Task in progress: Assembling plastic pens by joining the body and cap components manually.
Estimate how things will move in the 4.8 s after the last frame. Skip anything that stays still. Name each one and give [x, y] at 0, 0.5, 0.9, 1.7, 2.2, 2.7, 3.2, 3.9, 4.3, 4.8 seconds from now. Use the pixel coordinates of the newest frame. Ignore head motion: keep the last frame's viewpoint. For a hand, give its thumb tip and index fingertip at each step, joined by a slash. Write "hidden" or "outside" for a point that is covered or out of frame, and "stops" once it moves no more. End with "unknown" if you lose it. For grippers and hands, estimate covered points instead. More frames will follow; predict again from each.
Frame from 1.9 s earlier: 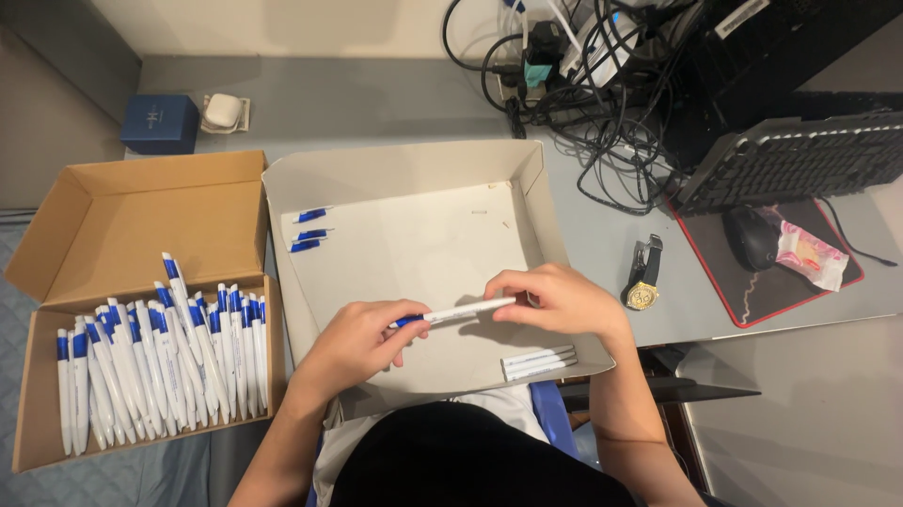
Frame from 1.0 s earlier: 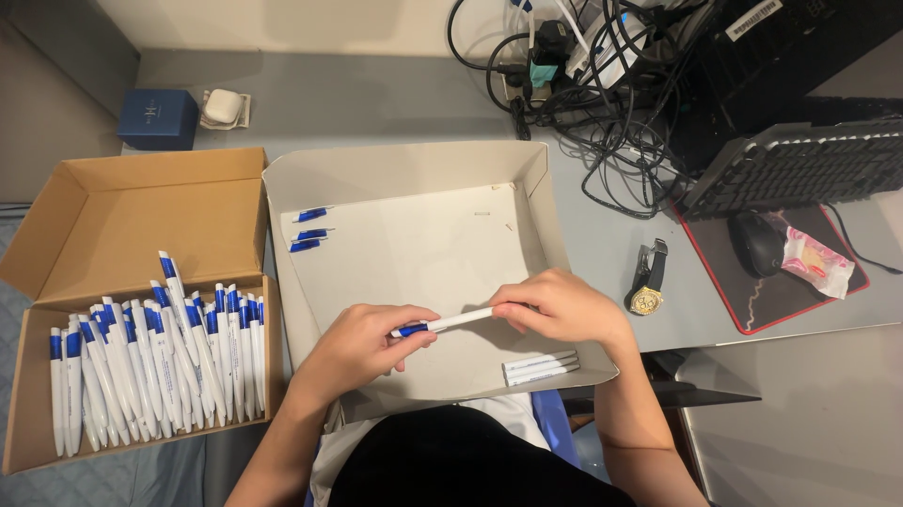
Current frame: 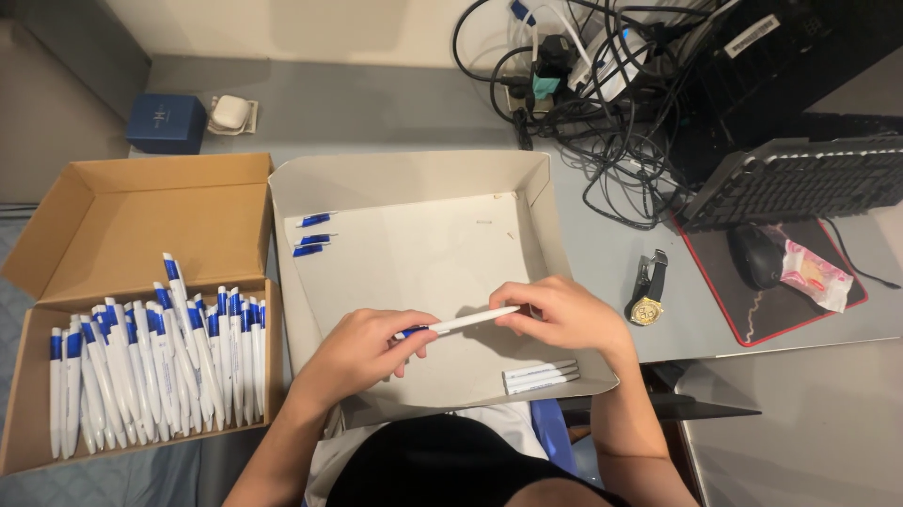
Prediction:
white pen with blue cap: [460, 323] [460, 325] [456, 326] [458, 323] [459, 327] [461, 335] [463, 333] [463, 345] [456, 339] [457, 336]
left hand: [427, 334]/[441, 332] [430, 343]/[443, 331] [430, 345]/[440, 328] [428, 335]/[447, 327] [430, 341]/[450, 319] [425, 355]/[446, 329] [427, 350]/[440, 343] [410, 366]/[425, 349] [407, 353]/[418, 340] [405, 358]/[421, 344]
right hand: [502, 320]/[498, 318] [502, 318]/[503, 330] [503, 317]/[520, 339] [505, 319]/[504, 326] [510, 320]/[521, 340] [514, 318]/[525, 340] [522, 319]/[528, 344] [512, 342]/[518, 353] [511, 330]/[525, 355] [510, 331]/[504, 322]

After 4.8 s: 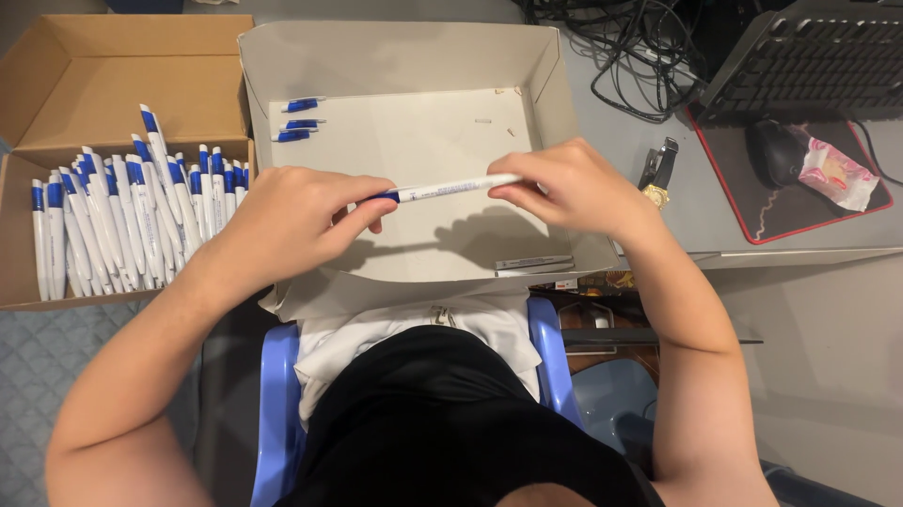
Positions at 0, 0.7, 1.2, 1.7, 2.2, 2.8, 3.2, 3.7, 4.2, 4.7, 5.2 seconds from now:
white pen with blue cap: [440, 189] [444, 204] [437, 203] [396, 197] [75, 189] [177, 194] hidden hidden hidden hidden hidden
left hand: [384, 202]/[402, 194] [392, 213]/[407, 201] [394, 214]/[408, 215] [367, 205]/[371, 186] [48, 173]/[72, 162] [171, 199]/[160, 161] [225, 191]/[225, 170] [340, 299]/[322, 288] [338, 317]/[332, 305] [352, 278]/[341, 270] [345, 318]/[346, 312]
right hand: [497, 189]/[491, 181] [494, 201]/[520, 221] [494, 201]/[480, 196] [506, 206]/[485, 184] [501, 211]/[490, 208] [503, 212]/[494, 210] [501, 213]/[492, 210] [509, 218]/[498, 210] [516, 239]/[503, 228] [512, 229]/[498, 221] [508, 230]/[506, 220]

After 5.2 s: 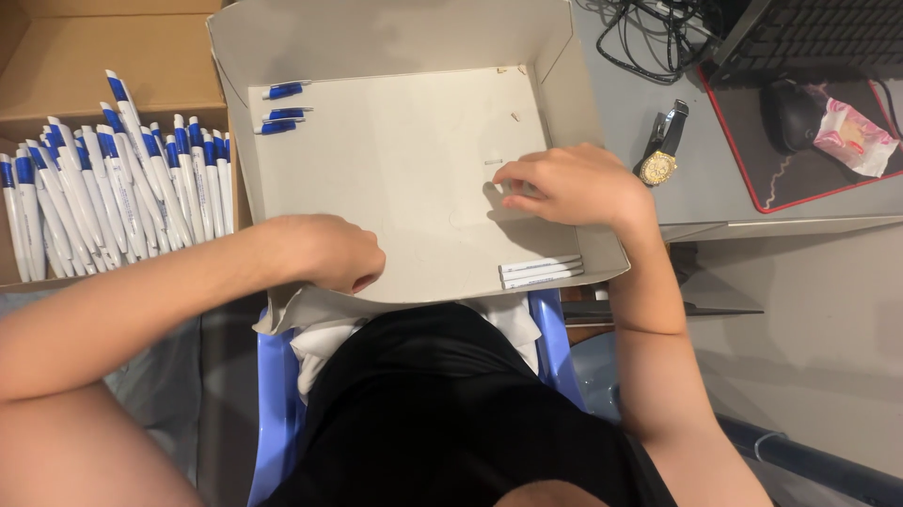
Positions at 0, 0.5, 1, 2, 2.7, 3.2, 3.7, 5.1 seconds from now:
left hand: [340, 294]/[340, 287] [329, 284]/[328, 294] [325, 280]/[326, 291] [322, 262]/[325, 273] [333, 264]/[335, 260] [347, 289]/[345, 285] [331, 285]/[333, 289] [327, 270]/[332, 267]
right hand: [505, 201]/[503, 191] [509, 220]/[502, 189] [513, 218]/[508, 185] [512, 184]/[511, 174] [507, 182]/[511, 183] [501, 206]/[500, 203] [500, 209]/[499, 207] [494, 209]/[494, 206]

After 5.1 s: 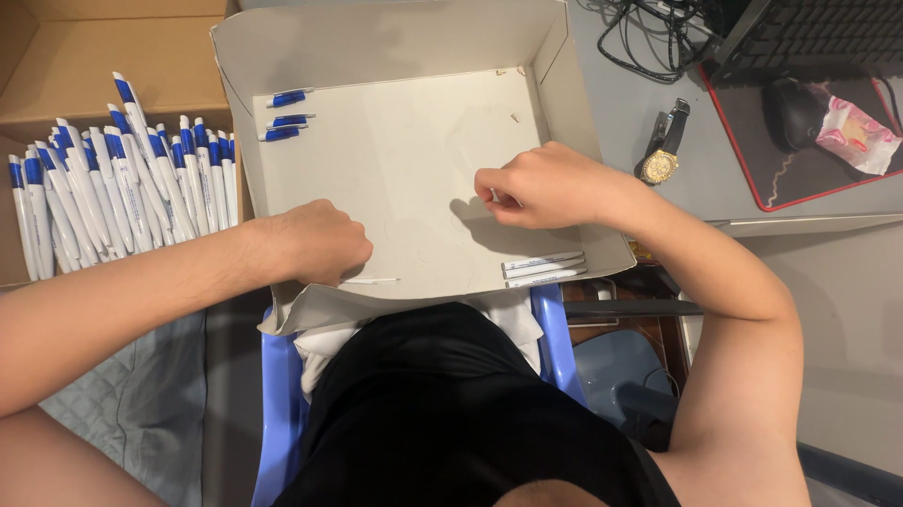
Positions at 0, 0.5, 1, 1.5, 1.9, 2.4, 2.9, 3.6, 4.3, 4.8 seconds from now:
thin white ink refill: hidden [357, 263] [417, 176] [423, 187] [436, 201] [441, 210] [439, 213] [409, 203] [380, 184] [382, 185]
small metal spring: hidden hidden [480, 177] [482, 179] [467, 198] [452, 209] [461, 212] [432, 199] [402, 181] [403, 182]
left hand: [330, 266]/[335, 264] [343, 262]/[335, 260] [387, 174]/[378, 183] [395, 176]/[382, 192] [422, 197]/[404, 203] [426, 205]/[402, 210] [424, 211]/[403, 211] [394, 200]/[372, 207] [372, 185]/[355, 193] [370, 185]/[353, 193]
right hand: [497, 205]/[496, 202] [500, 203]/[499, 200] [493, 180]/[487, 176] [493, 183]/[488, 175] [472, 209]/[465, 196] [458, 217]/[453, 206] [452, 223]/[451, 205] [504, 254]/[506, 228] [536, 268]/[536, 250] [533, 257]/[535, 249]

